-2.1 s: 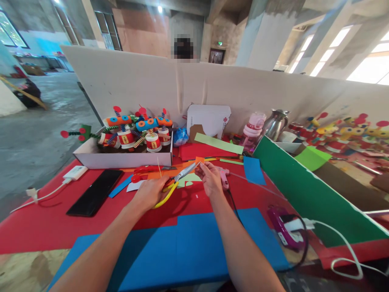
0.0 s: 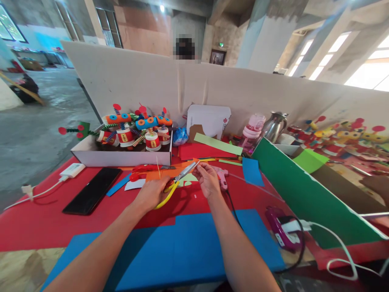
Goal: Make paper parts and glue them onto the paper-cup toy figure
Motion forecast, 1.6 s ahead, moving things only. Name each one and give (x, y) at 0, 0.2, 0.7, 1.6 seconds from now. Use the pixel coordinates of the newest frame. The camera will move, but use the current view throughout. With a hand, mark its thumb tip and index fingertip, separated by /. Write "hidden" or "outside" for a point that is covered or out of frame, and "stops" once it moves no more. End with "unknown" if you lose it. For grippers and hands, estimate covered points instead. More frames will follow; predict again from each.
yellow-handled scissors: (176, 181) (176, 181) (169, 170) (157, 167)
small orange paper piece: (196, 162) (197, 163) (195, 167) (173, 174)
left hand: (172, 187)/(171, 185) (172, 187)/(171, 185) (171, 180)/(168, 176) (174, 177)/(168, 175)
right hand: (196, 165)/(199, 166) (197, 164)/(199, 165) (194, 166)/(197, 167) (175, 176)/(177, 175)

